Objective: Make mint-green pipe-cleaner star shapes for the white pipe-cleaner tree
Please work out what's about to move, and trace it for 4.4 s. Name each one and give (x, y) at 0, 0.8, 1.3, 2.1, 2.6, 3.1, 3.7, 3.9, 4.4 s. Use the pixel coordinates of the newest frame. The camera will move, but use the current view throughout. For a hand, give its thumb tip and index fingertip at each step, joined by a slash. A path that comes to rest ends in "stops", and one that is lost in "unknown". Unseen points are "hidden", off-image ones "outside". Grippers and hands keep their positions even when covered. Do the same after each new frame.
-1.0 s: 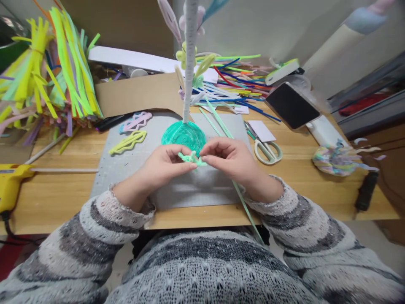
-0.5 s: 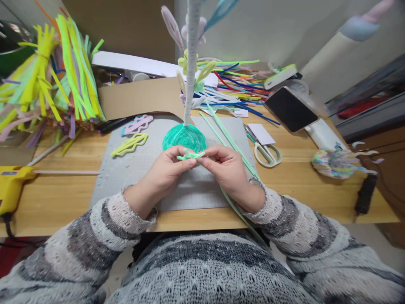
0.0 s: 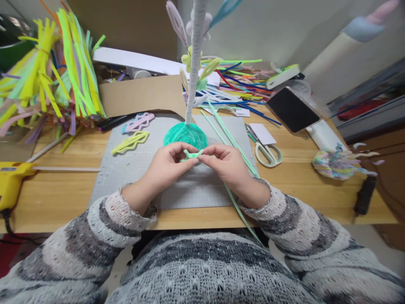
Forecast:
mint-green pipe cleaner with star-shaped end: (193, 155) (194, 151) (195, 156) (198, 171) (194, 156) (197, 159) (194, 152) (195, 152) (188, 151)
left hand: (201, 161)/(196, 156) (198, 154)/(189, 150) (200, 155)/(195, 156) (204, 174)/(197, 172) (200, 159)/(194, 159) (201, 160)/(199, 157) (194, 150)/(186, 147) (199, 156)/(191, 150) (196, 155)/(187, 154)
right hand: (197, 157)/(200, 157) (199, 154)/(203, 153) (198, 153)/(201, 156) (201, 166)/(202, 165) (198, 159)/(203, 158) (202, 156)/(202, 157) (201, 156)/(202, 153) (201, 154)/(203, 154) (197, 164)/(196, 166)

